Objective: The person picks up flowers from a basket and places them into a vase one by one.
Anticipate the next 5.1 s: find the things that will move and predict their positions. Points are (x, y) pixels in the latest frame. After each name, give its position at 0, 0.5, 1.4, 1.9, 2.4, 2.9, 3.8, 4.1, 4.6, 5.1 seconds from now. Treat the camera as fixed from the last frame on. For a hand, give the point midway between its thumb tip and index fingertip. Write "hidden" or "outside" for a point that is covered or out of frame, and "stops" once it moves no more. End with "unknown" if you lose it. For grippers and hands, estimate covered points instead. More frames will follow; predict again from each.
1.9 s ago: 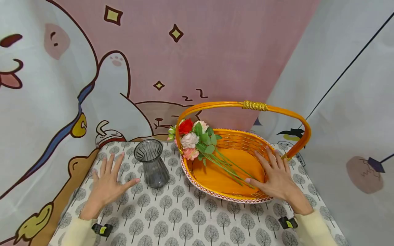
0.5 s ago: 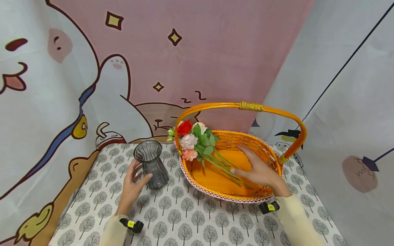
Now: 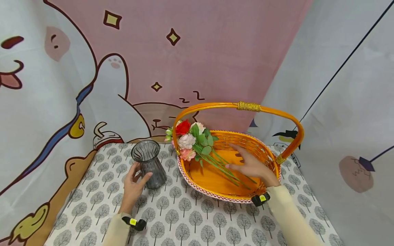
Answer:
pale green rose: (208, 146) (208, 146) (208, 146) (208, 146) (209, 144) (214, 138) (216, 139) (214, 142) (207, 147) (197, 145)
right hand: (232, 155) (229, 154) (224, 156) (222, 158) (226, 154) (228, 151) (231, 151) (228, 155) (221, 159) (207, 158)

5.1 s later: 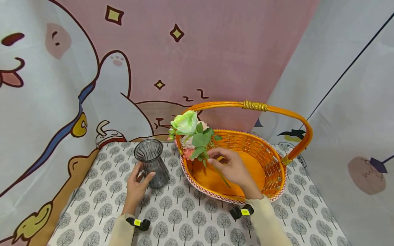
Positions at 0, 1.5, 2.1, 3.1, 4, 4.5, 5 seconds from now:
pale green rose: (201, 145) (184, 101) (174, 88) (161, 88) (155, 112) (154, 120) (153, 128)
right hand: (211, 158) (185, 119) (174, 106) (162, 103) (159, 124) (159, 131) (158, 137)

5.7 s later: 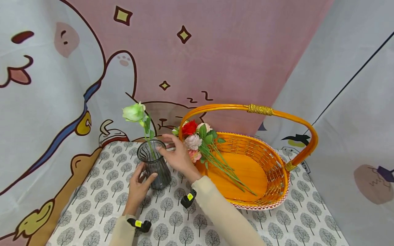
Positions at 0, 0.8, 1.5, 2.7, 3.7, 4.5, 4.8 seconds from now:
right hand: (163, 141) (173, 148) (198, 146) (219, 154) (221, 157) (223, 154) (223, 153)

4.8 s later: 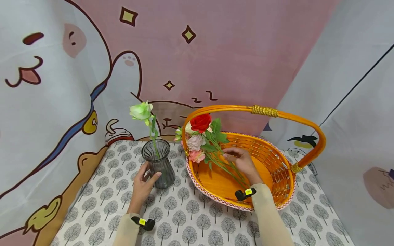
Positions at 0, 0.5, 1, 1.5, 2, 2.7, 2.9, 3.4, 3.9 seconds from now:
red rose: (216, 143) (217, 150) (210, 144) (199, 133) (187, 125) (177, 105) (176, 99) (172, 92) (170, 90)
right hand: (227, 153) (228, 156) (222, 155) (210, 149) (197, 141) (180, 125) (178, 118) (173, 111) (171, 107)

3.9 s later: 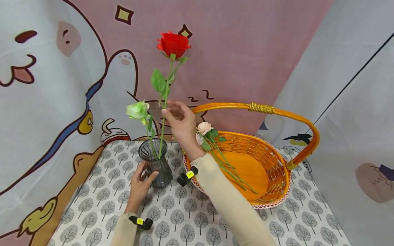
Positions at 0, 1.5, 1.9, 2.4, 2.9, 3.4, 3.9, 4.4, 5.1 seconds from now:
red rose: (167, 89) (159, 114) (156, 121) (158, 127) (160, 137) stops
right hand: (168, 106) (164, 126) (163, 133) (163, 141) (166, 144) (171, 145) (184, 150) (206, 148) (224, 156)

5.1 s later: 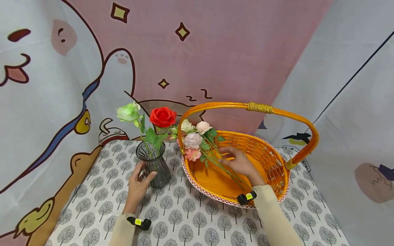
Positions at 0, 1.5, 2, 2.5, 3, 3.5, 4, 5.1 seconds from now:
pale pink flower with bud: (208, 154) (210, 154) (212, 149) (218, 144) (218, 142) (223, 133) (218, 141) (223, 168)
right hand: (223, 156) (224, 165) (226, 160) (228, 155) (228, 151) (230, 143) (227, 152) (240, 188)

